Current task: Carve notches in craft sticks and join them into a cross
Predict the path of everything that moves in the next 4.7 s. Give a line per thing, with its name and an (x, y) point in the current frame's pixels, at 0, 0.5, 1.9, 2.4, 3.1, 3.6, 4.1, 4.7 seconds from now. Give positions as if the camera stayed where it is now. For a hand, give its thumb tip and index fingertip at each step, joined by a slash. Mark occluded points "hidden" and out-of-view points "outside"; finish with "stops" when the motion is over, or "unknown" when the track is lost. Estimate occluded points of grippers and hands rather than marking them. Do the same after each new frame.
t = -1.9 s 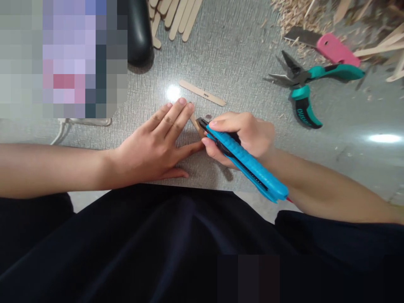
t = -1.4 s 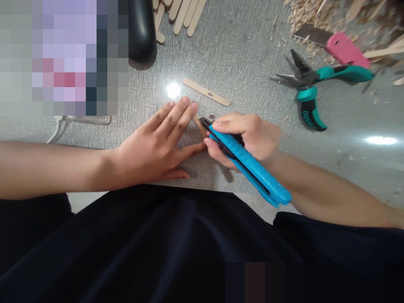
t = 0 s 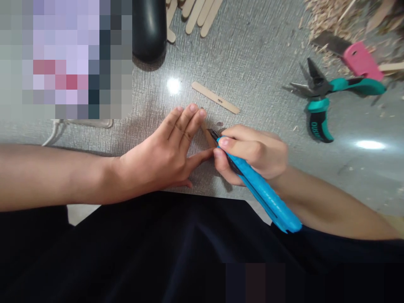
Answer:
blue utility knife: (256, 181) (256, 181) hidden (275, 179) (251, 184) (257, 180) (263, 197) (259, 199)
wooden craft stick: (210, 140) (209, 138) (207, 138) (208, 137) (206, 130) (210, 135) (210, 141) (207, 145)
left hand: (193, 175)/(217, 138) (188, 174)/(221, 139) (192, 182)/(207, 137) (196, 175)/(206, 130) (204, 175)/(199, 129) (204, 178)/(199, 149) (201, 162)/(218, 126) (200, 165)/(216, 127)

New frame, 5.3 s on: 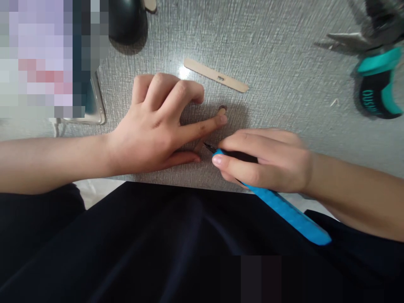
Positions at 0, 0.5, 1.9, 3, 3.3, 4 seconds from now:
blue utility knife: (268, 195) (269, 196) (278, 196) (274, 197) (274, 198) (300, 175)
left hand: (201, 155)/(224, 113) (202, 160)/(217, 113) (203, 155)/(228, 113) (196, 154)/(230, 108) stops
right hand: (223, 159)/(212, 163) (217, 156)/(213, 162) (211, 150)/(220, 160) (218, 152)/(225, 164) (219, 154)/(224, 166) (228, 150)/(222, 146)

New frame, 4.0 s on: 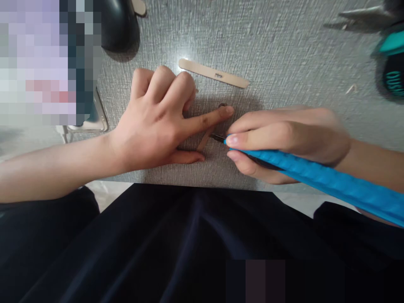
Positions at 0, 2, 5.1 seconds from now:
blue utility knife: (309, 173) (310, 187) hidden
wooden craft stick: (209, 133) (209, 133) (216, 139)
left hand: (204, 161)/(231, 106) (212, 160)/(226, 105) (199, 162)/(191, 137)
right hand: (231, 148)/(225, 144) (213, 146)/(244, 160) unknown

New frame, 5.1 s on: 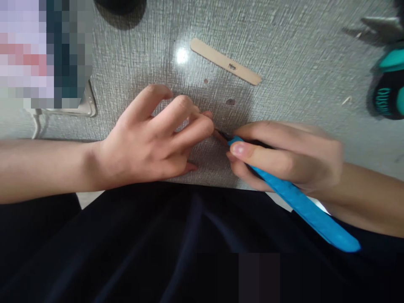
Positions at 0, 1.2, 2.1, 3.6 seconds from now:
blue utility knife: hidden (299, 196) (262, 192) (283, 201)
left hand: (200, 160)/(190, 132) (194, 156)/(207, 124) (201, 159)/(212, 129) (205, 158)/(197, 133)

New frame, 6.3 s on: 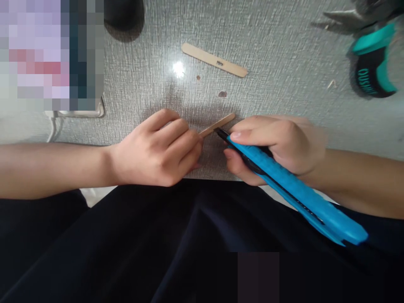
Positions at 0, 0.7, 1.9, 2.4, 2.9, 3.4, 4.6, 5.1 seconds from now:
blue utility knife: (289, 185) (264, 186) (257, 190) (257, 188) (259, 186) (263, 188) (330, 149) (338, 119)
wooden craft stick: (207, 132) (208, 132) (209, 131) (209, 131) (211, 128) (211, 129) (209, 123) (200, 135)
left hand: (197, 161)/(187, 154) (196, 157)/(181, 156) (199, 145)/(186, 149) (201, 147)/(185, 151) (200, 145)/(188, 150) (198, 146)/(188, 152) (190, 133)/(190, 140) (184, 120)/(187, 127)
right hand: (222, 149)/(222, 145) (222, 151)/(222, 159) (223, 155)/(219, 164) (225, 152)/(221, 166) (224, 148)/(223, 161) (224, 149)/(225, 163) (241, 118)/(237, 97) (240, 115)/(284, 68)

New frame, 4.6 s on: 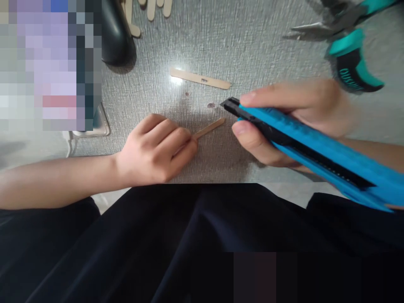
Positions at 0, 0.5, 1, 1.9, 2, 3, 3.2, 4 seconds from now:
blue utility knife: (309, 151) (305, 126) (278, 162) (263, 177) (264, 176) (243, 186) (241, 187) (243, 191)
wooden craft stick: (203, 132) (195, 143) (192, 139) (194, 144) (194, 143) (196, 148) (197, 151) (199, 151)
left hand: (186, 142)/(187, 148) (179, 132)/(183, 137) (181, 131)/(178, 134) (181, 133)/(175, 138) (181, 133)/(175, 137) (185, 137)/(176, 140) (184, 140)/(175, 144) (183, 139)/(170, 147)
right hand: (229, 126)/(223, 108) (224, 127)/(248, 90) (230, 186)/(214, 139) (220, 168)/(204, 156) (220, 168)/(205, 156) (202, 186)/(209, 168) (206, 167)/(197, 170) (205, 169)/(209, 176)

